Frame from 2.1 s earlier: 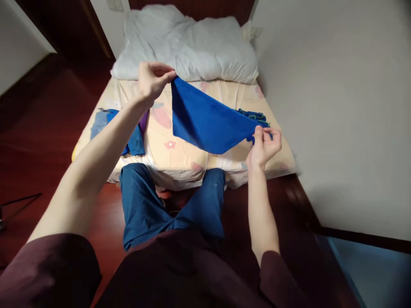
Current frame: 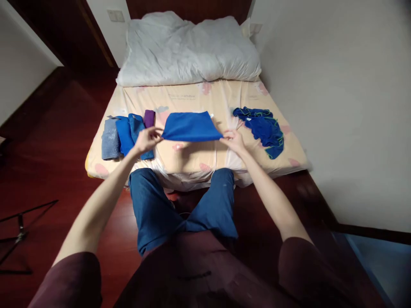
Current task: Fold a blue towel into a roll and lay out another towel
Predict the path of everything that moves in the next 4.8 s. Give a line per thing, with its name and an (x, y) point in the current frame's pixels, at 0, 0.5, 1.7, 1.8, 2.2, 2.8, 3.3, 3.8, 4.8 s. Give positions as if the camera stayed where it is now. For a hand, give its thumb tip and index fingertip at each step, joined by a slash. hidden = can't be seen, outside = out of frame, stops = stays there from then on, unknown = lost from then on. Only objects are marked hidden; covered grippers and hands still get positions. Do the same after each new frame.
plain blue towel: (191, 127) (189, 148) (189, 150) (188, 150) (189, 152) (190, 157) (190, 156) (190, 149) (189, 146)
left hand: (164, 140)/(163, 133) (172, 168)/(168, 163) (168, 171)/(164, 164) (169, 170)/(164, 164) (169, 153)/(164, 149) (171, 130)/(168, 127) (171, 129)/(172, 128) (172, 124)/(171, 123) (180, 131)/(175, 125)
right hand: (219, 140)/(225, 134) (211, 163)/(213, 160) (209, 166)/(213, 161) (208, 165)/(213, 160) (206, 151)/(212, 149) (204, 128)/(206, 129) (204, 129)/(205, 130) (206, 124)/(205, 123) (201, 129)/(204, 125)

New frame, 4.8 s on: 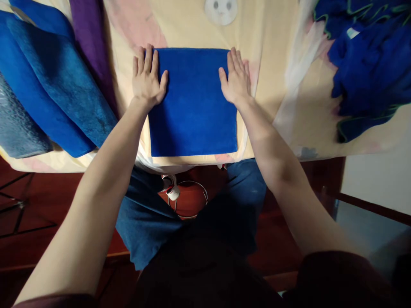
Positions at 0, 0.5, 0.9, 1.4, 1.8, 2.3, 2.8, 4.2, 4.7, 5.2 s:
left hand: (171, 73)/(158, 49) (203, 101)/(193, 85) (187, 143)/(184, 121) (172, 184)/(178, 173) (131, 180)/(136, 171) (145, 185)/(148, 179) (154, 177)/(160, 162) (148, 172)/(160, 164) (146, 157)/(148, 150) (147, 154)/(149, 149)
right hand: (222, 67)/(230, 51) (189, 103)/(188, 81) (210, 131)/(211, 110) (214, 181)/(205, 175) (236, 181)/(234, 178) (238, 175)/(233, 169) (234, 165)/(229, 154) (235, 162)/(226, 156) (238, 155)/(234, 153) (236, 152)/(234, 150)

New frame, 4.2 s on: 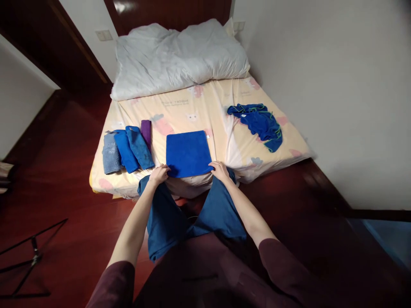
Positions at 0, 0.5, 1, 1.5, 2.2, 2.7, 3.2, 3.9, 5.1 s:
left hand: (166, 174)/(172, 172) (165, 167)/(166, 165) (166, 167)/(166, 166) (167, 165)/(166, 162) (171, 171)/(175, 166) (169, 172)/(175, 163) (166, 173)/(174, 167) (165, 173)/(172, 167) (173, 170)/(174, 164)

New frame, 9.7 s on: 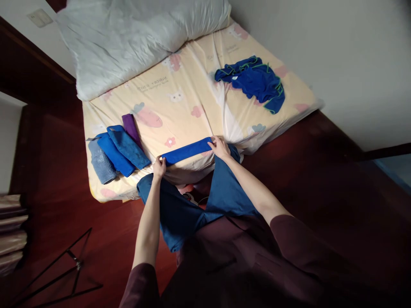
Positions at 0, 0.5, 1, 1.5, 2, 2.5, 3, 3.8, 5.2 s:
plain blue towel: (187, 151) (187, 150) (186, 152) (188, 151) (167, 134) (143, 135) (142, 141) stops
left hand: (164, 158)/(162, 156) (175, 167)/(172, 156) (177, 167)/(177, 167) (170, 155)/(172, 160) (154, 133)/(152, 134) (128, 134)/(125, 134) (123, 137)/(116, 133) (159, 152)/(159, 148) unknown
right hand: (209, 143)/(210, 138) (204, 152)/(199, 146) (206, 145)/(201, 140) (203, 150)/(200, 142) (188, 150)/(189, 145) (157, 157)/(158, 151) (158, 161)/(157, 155) (171, 166)/(165, 160) (275, 108)/(275, 103)

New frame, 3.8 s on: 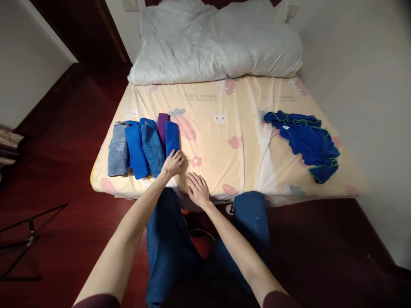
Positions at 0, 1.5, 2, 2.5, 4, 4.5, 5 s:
blue towel with green trim: (323, 159) (321, 150) outside outside (188, 229) (111, 269) (159, 190)
right hand: (189, 187)/(185, 177) (330, 180)/(329, 173) outside unknown

